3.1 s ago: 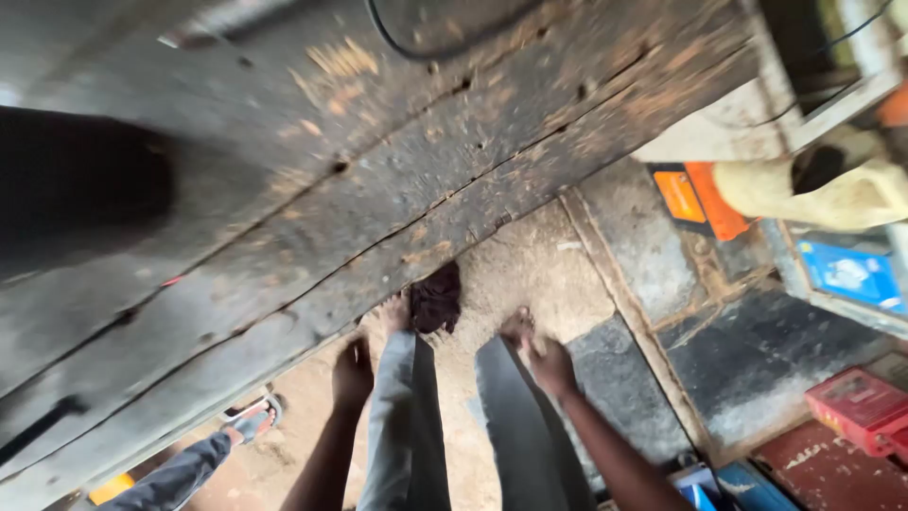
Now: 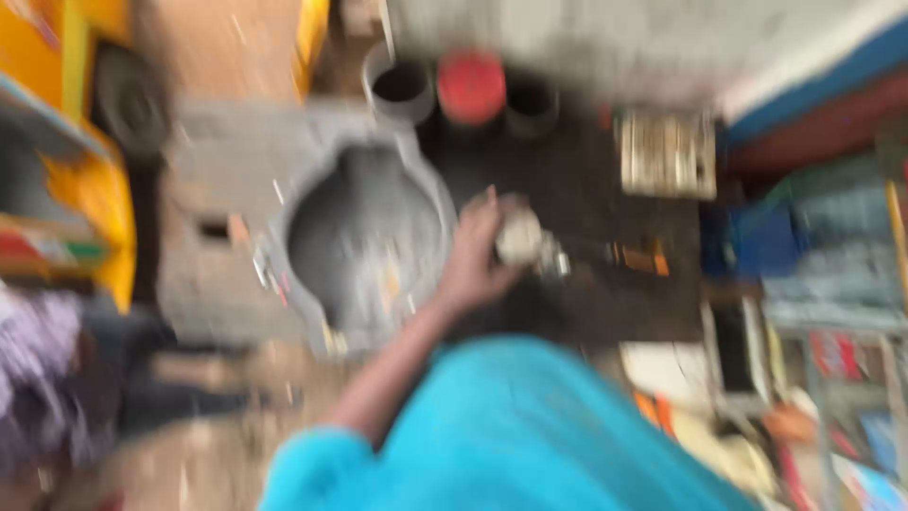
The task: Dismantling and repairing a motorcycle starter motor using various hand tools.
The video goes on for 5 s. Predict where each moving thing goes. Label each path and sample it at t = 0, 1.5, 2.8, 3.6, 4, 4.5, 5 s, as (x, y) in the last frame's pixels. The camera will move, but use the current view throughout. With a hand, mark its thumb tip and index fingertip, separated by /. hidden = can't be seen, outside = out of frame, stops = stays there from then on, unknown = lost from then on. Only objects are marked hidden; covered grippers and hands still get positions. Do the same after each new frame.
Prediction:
silver starter motor: (524, 241) (563, 229) (563, 229) (563, 229) (531, 242) (482, 252) (472, 253)
T-wrench with silver shaft and black handle: hidden outside outside hidden hidden (627, 267) (593, 264)
left hand: (532, 258)/(521, 201) (493, 283)/(483, 259) (388, 187)/(380, 185) (537, 274)/(492, 226) (555, 264)/(519, 205) (545, 256)/(503, 201) (531, 251)/(523, 225)
right hand: outside (611, 329)/(604, 333) (660, 210)/(650, 214) (767, 67)/(770, 40) unknown

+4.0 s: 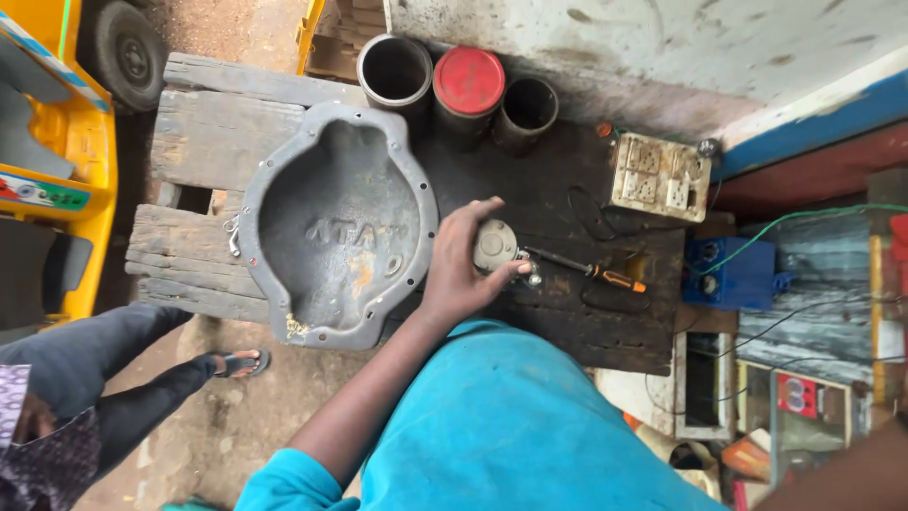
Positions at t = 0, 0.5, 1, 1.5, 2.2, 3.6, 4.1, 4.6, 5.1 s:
silver starter motor: (499, 248) (453, 255) (447, 253) (451, 252) (460, 262) (470, 267) (486, 256) stops
T-wrench with silver shaft and black handle: hidden (616, 283) (604, 277) (597, 248) (573, 242) (523, 243) stops
T-wrench with blue shaft and steel handle: hidden hidden hidden hidden hidden outside (590, 151) (593, 181) (598, 183)
left hand: (525, 267)/(494, 204) (515, 258)/(479, 198) (503, 251)/(497, 224) (505, 243)/(492, 232) (492, 241)/(485, 235) (508, 274)/(480, 230) (512, 248)/(489, 211) (502, 235)/(493, 210) (506, 246)/(494, 217)

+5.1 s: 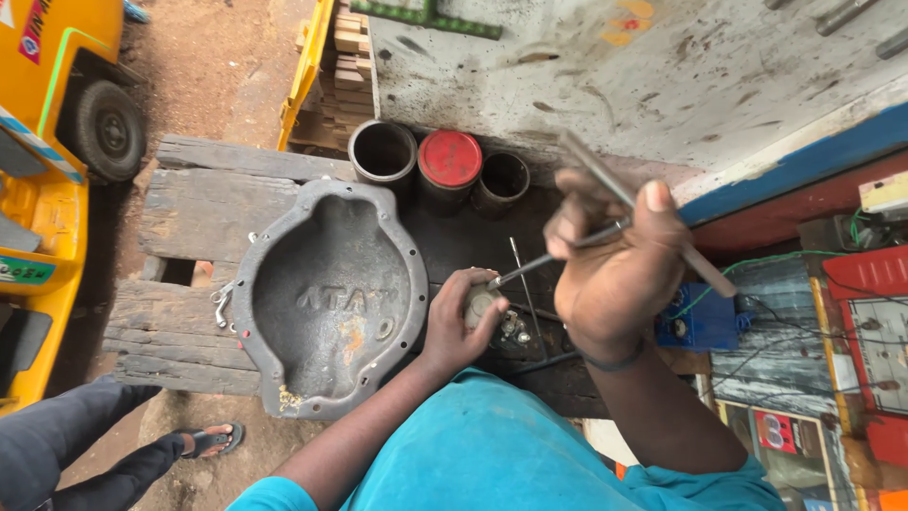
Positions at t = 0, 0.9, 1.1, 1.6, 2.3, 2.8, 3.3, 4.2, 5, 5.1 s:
silver starter motor: (488, 309) (489, 319) (486, 321) (479, 316) (475, 310) (477, 317) (480, 327) stops
T-wrench with blue shaft and steel handle: (585, 244) (537, 248) (520, 249) (523, 223) (496, 244) (501, 254) (524, 263) (530, 238) (530, 236) (537, 222)
left hand: (503, 303)/(490, 278) (502, 336)/(493, 291) (495, 336)/(488, 292) (483, 331)/(478, 288) (477, 327)/(473, 278) (480, 307)/(483, 251) (510, 289)/(512, 268) (534, 283)/(537, 265) (563, 265)/(530, 242) (573, 258)/(550, 244)
right hand: (668, 192)/(573, 193) (614, 168)/(551, 155) (583, 178)/(525, 169) (561, 107)/(510, 134) (441, 280)/(422, 194) (525, 261)/(498, 225) (537, 276)/(519, 264) (501, 290)/(495, 279) (507, 301)/(504, 295) (497, 294)/(502, 294)

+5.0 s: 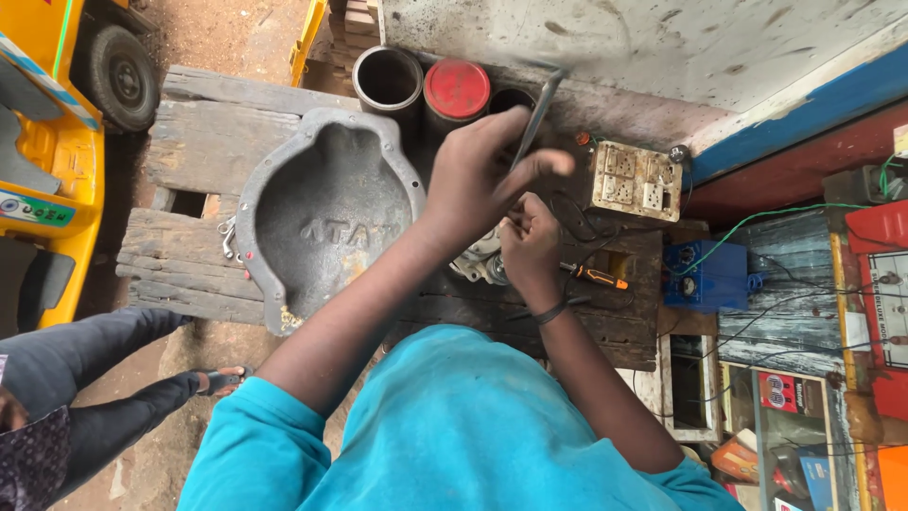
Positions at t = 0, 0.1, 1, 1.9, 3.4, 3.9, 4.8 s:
silver starter motor: (480, 260) (480, 260) (480, 260) (481, 245) (485, 244) (485, 245) (478, 239)
T-wrench with blue shaft and steel handle: (528, 139) (536, 122) (560, 107) (422, 311) (426, 226) stops
left hand: (557, 157)/(523, 133) (566, 146)/(544, 133) (589, 102)/(579, 129) (422, 313)/(423, 312) (458, 218)/(458, 206) (456, 218)/(461, 204) (453, 213)/(453, 206)
right hand: (505, 218)/(502, 212) (495, 211)/(500, 212) (498, 218)/(506, 222) (488, 214)/(485, 204) (468, 216)/(464, 189) (479, 208)/(485, 199) (477, 202)/(489, 178)

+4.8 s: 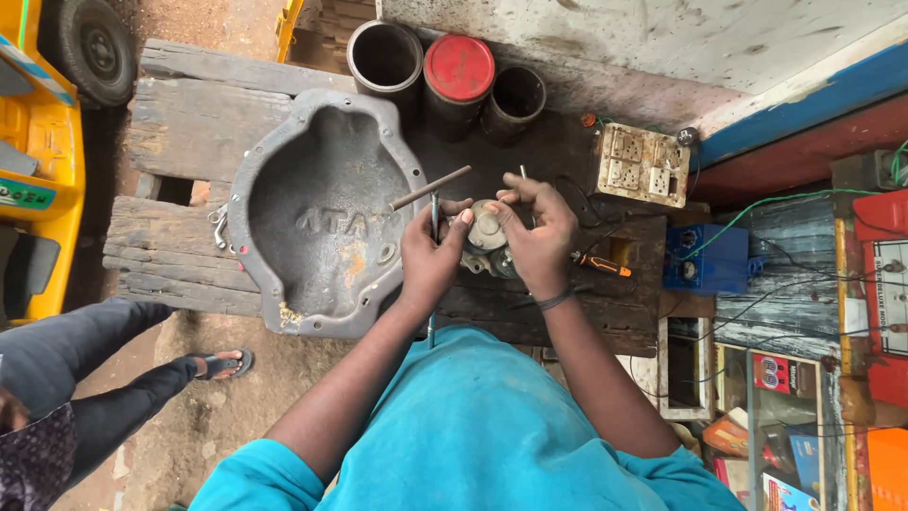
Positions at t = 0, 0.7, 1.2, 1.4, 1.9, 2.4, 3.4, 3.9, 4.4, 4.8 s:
right hand: (494, 204)/(507, 180) (493, 210)/(507, 176) (508, 205)/(527, 158) (487, 214)/(514, 166) (504, 205)/(500, 197) (502, 207)/(499, 190) (499, 210)/(509, 182) (511, 205)/(509, 178) (498, 207)/(506, 190) (501, 207)/(504, 179)

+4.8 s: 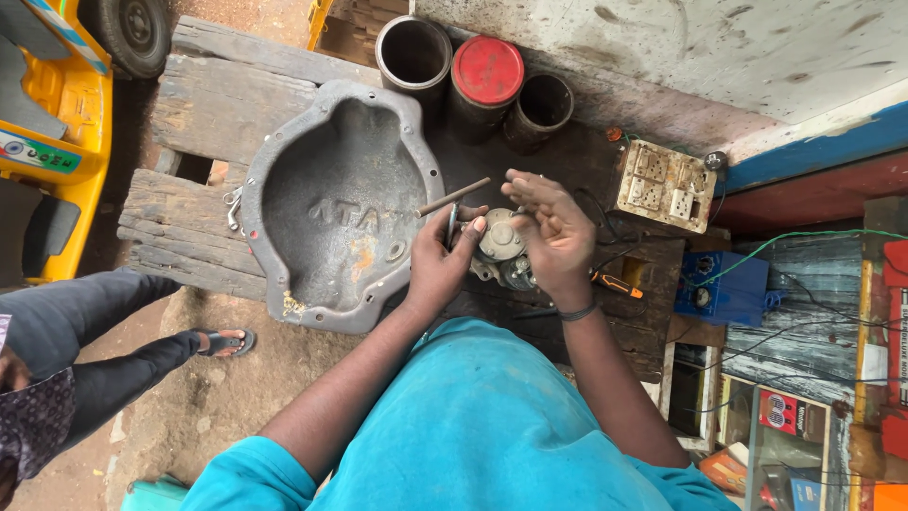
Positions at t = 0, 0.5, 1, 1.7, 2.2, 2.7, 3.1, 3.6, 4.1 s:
T-wrench with blue shaft and steel handle: (451, 233) (458, 234) (462, 234) (470, 227) (474, 233) (474, 234) (469, 236) (411, 232) (252, 296)
left hand: (482, 222)/(484, 216) (483, 221)/(482, 211) (484, 220)/(485, 207) (487, 220)/(488, 205) (515, 233)/(500, 201) (514, 233)/(496, 202) (508, 234)/(489, 207) (435, 231)/(423, 210) (234, 265)/(254, 257)
right hand: (511, 210)/(517, 182) (508, 209)/(514, 207) (518, 210)/(511, 205) (521, 206)/(516, 203) (530, 204)/(526, 204) (539, 200)/(531, 203) (522, 213)/(526, 201) (514, 191)/(539, 175) (368, 265)/(356, 259)

